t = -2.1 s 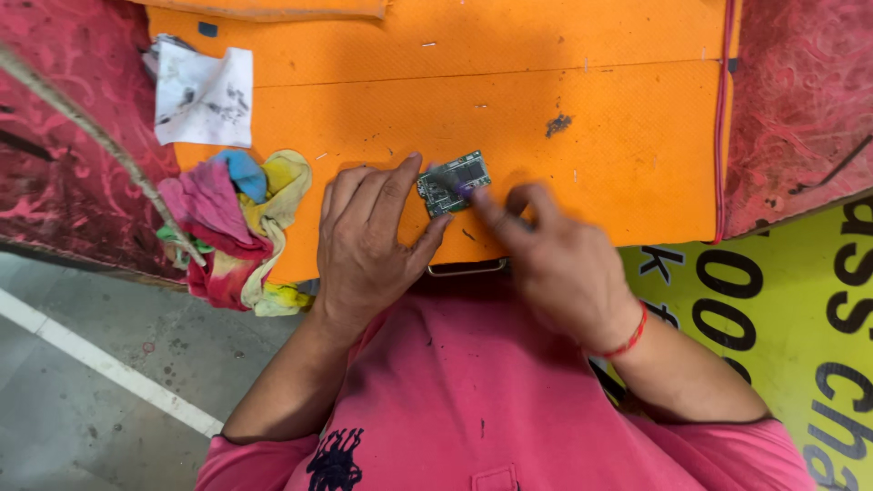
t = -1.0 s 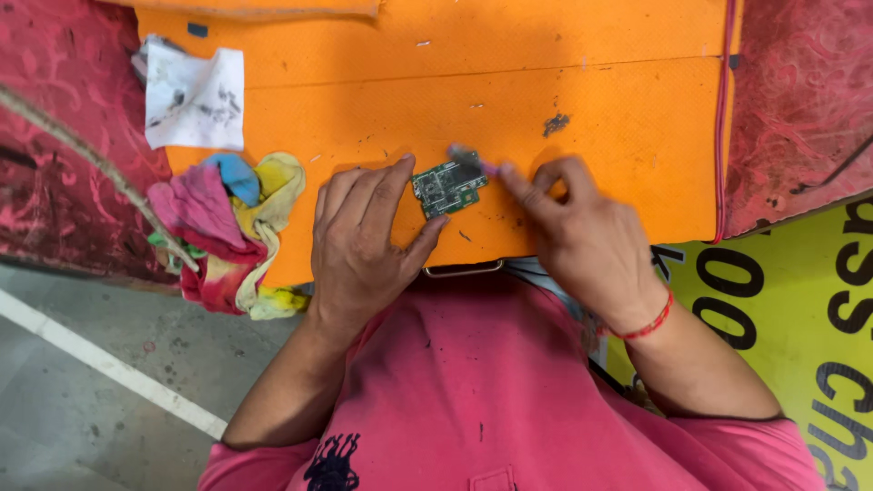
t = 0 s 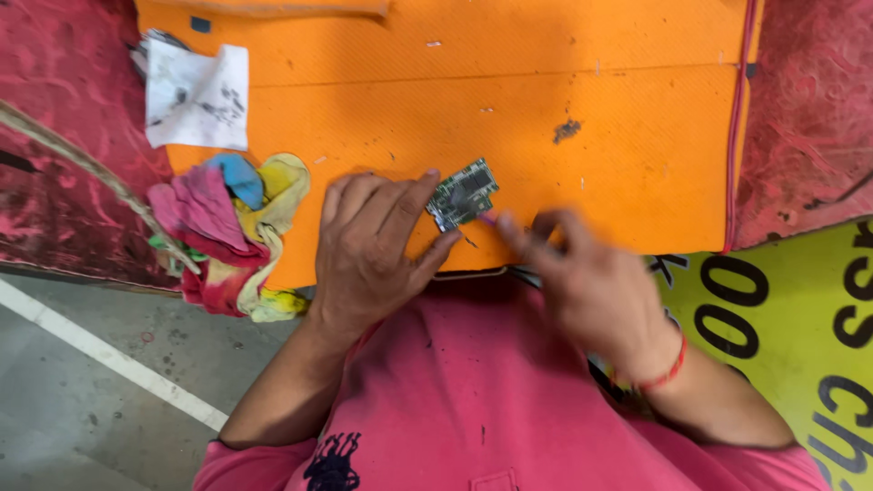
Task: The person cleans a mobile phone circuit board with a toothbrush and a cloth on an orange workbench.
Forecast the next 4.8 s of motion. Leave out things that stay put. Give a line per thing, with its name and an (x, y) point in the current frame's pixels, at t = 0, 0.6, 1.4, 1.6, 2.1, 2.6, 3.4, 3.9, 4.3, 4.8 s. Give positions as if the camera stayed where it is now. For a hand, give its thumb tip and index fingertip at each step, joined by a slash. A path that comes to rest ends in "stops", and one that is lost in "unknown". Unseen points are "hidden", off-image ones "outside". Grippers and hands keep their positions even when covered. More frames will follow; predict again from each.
green phone circuit board: (461, 195) (459, 197) (457, 208) (459, 206) (460, 206) (461, 210) (458, 213) (460, 211) (453, 209) (453, 215)
purple toothbrush: (490, 218) (499, 208) (502, 194) (495, 195) (503, 182) (534, 172) (451, 208) (472, 187) (519, 178) (502, 194)
left hand: (454, 234)/(433, 172) (453, 234)/(429, 171) (449, 240)/(422, 173) (454, 244)/(421, 171) (450, 243)/(422, 172) (447, 244)/(432, 170) (448, 241)/(424, 160) (445, 240)/(424, 161) (442, 242)/(418, 163) (442, 250)/(420, 171)
right hand: (535, 270)/(502, 215) (546, 275)/(516, 209) (540, 267)/(498, 208) (536, 251)/(500, 199) (544, 267)/(501, 203) (591, 192)/(533, 164) (551, 189)/(483, 187) (542, 181)/(478, 182) (587, 180)/(519, 173) (564, 217)/(504, 186)

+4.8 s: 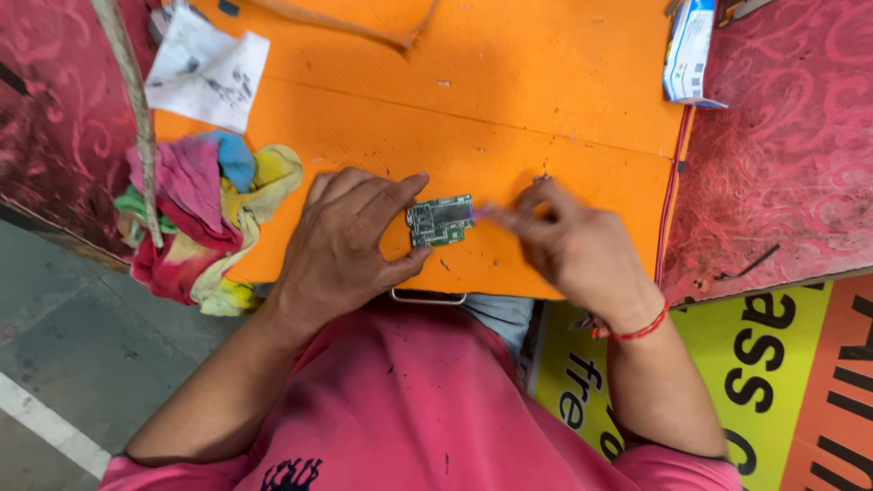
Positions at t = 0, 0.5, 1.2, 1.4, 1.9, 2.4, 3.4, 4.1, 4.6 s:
green phone circuit board: (441, 221) (438, 213) (429, 210) (429, 208) (424, 208) (430, 215) (432, 211) stops
purple toothbrush: (480, 213) (477, 214) (458, 229) (437, 243) (441, 258) (439, 255) (478, 238) (465, 224) (456, 201)
left hand: (421, 253)/(421, 176) (420, 246)/(414, 195) (415, 248)/(406, 236) (410, 255)/(393, 195) (413, 251)/(391, 197) (416, 255)/(397, 204) (421, 256)/(404, 208) stops
right hand: (527, 241)/(485, 205) (519, 271)/(487, 215) (495, 273)/(468, 218) (496, 283)/(461, 226) (486, 302)/(449, 248) (500, 307)/(461, 252) (509, 295)/(486, 241) (506, 290)/(474, 224) (499, 272)/(471, 211)

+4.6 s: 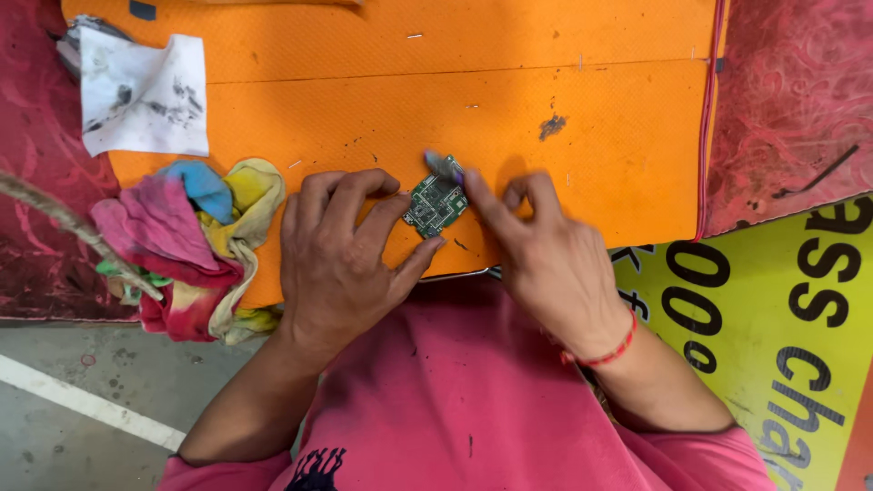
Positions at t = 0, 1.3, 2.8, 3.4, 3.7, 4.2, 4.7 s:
green phone circuit board: (435, 202) (440, 201) (438, 194) (436, 188) (438, 178) stops
purple toothbrush: (458, 177) (442, 245) (447, 222) (443, 219) (452, 196) (453, 195) (455, 182)
left hand: (432, 243)/(405, 201) (429, 249)/(405, 207) (435, 235)/(404, 195) (432, 233)/(402, 190) (434, 222)/(400, 176) (429, 221)/(398, 174) (431, 222)/(398, 164)
right hand: (517, 248)/(475, 187) (511, 274)/(456, 231) (506, 259)/(461, 206) (510, 246)/(453, 202) (518, 226)/(464, 172) (515, 226)/(466, 173) (516, 220)/(468, 166)

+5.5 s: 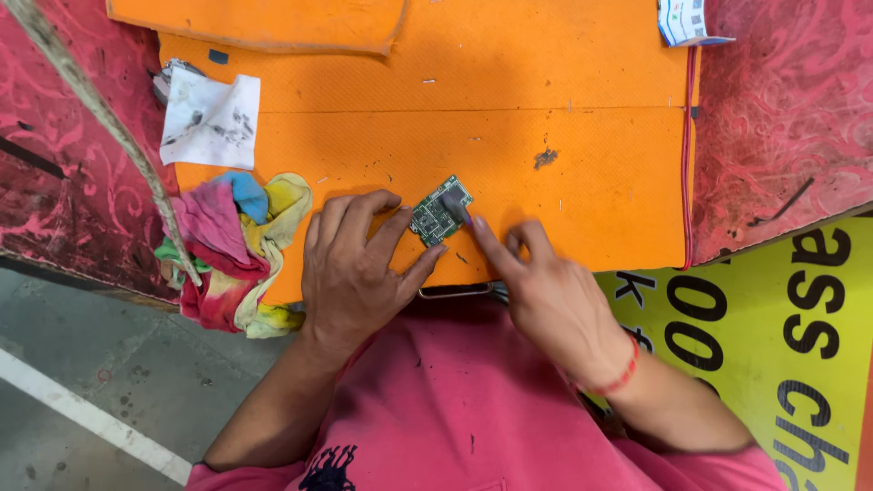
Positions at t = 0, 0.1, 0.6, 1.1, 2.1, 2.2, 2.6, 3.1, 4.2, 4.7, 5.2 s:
green phone circuit board: (441, 211) (440, 212) (446, 215) (442, 215) (441, 216) (441, 207) (441, 216) (443, 214) (430, 199) (463, 70) (458, 19)
purple toothbrush: (468, 218) (473, 231) (480, 203) (491, 191) (473, 173) (438, 232) (478, 192) (477, 212) (375, 230) outside (424, 1)
left hand: (436, 249)/(407, 211) (434, 251)/(407, 212) (436, 253)/(414, 215) (434, 255)/(412, 216) (432, 252)/(409, 215) (432, 249)/(408, 204) (431, 253)/(408, 208) (435, 252)/(411, 207) (396, 238)/(410, 228) outside (406, 1)/outside
right hand: (518, 287)/(476, 222) (522, 277)/(480, 218) (551, 198)/(490, 187) (547, 190)/(490, 186) (526, 212)/(472, 179) (508, 241)/(450, 210) (515, 255)/(476, 203) (515, 267)/(476, 217) (428, 263)/(422, 198) (482, 93)/(471, 40) (486, 42)/outside

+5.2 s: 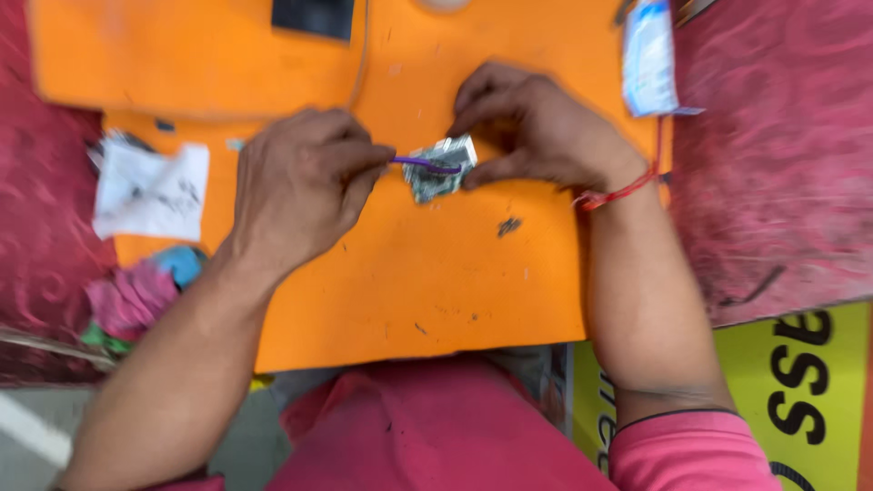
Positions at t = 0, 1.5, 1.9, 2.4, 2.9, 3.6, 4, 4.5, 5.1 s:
green phone circuit board: (439, 169) (448, 201) (446, 203) (446, 213) (456, 228) (448, 221) (447, 224) (456, 224) (459, 217)
purple toothbrush: (401, 160) (421, 193) (410, 182) (432, 209) (434, 197) (440, 222) (404, 204) (424, 217) (412, 204)
left hand: (382, 161)/(383, 150) (395, 205)/(415, 198) (387, 200)/(404, 191) (401, 208)/(416, 199) (413, 213)/(429, 200) (407, 216)/(418, 212) (384, 208)/(389, 207) (399, 220)/(409, 214) (396, 222)/(410, 213)
right hand: (472, 186)/(453, 133) (492, 207)/(465, 174) (498, 203)/(470, 172) (490, 212)/(468, 180) (490, 237)/(454, 183) (490, 224)/(464, 188) (494, 225)/(469, 191) (486, 244)/(466, 192) (495, 238)/(477, 187)

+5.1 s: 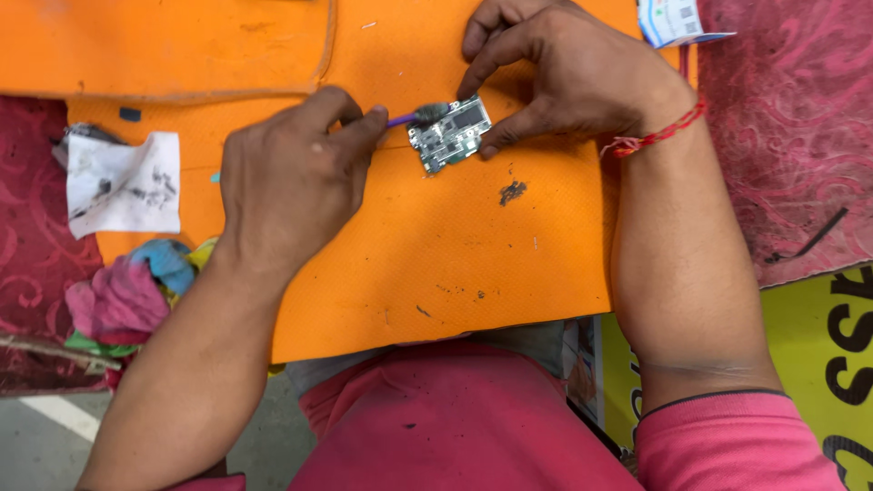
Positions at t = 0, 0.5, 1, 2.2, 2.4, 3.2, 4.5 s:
green phone circuit board: (450, 134) (450, 131) (452, 127) (445, 135) (445, 137) (447, 133) (427, 174)
purple toothbrush: (397, 121) (422, 158) (411, 141) (388, 120) (383, 118) (401, 139) (362, 184)
left hand: (381, 143)/(396, 132) (383, 155)/(403, 150) (379, 136)/(388, 132) (373, 141)/(386, 140) (374, 136)/(380, 137) (380, 152)/(388, 142) (368, 225)/(367, 213)
right hand: (492, 157)/(468, 98) (483, 155)/(452, 101) (485, 147)/(472, 95) (483, 157)/(469, 101) (480, 159)/(467, 103) (481, 152)/(466, 102) (457, 185)/(422, 150)

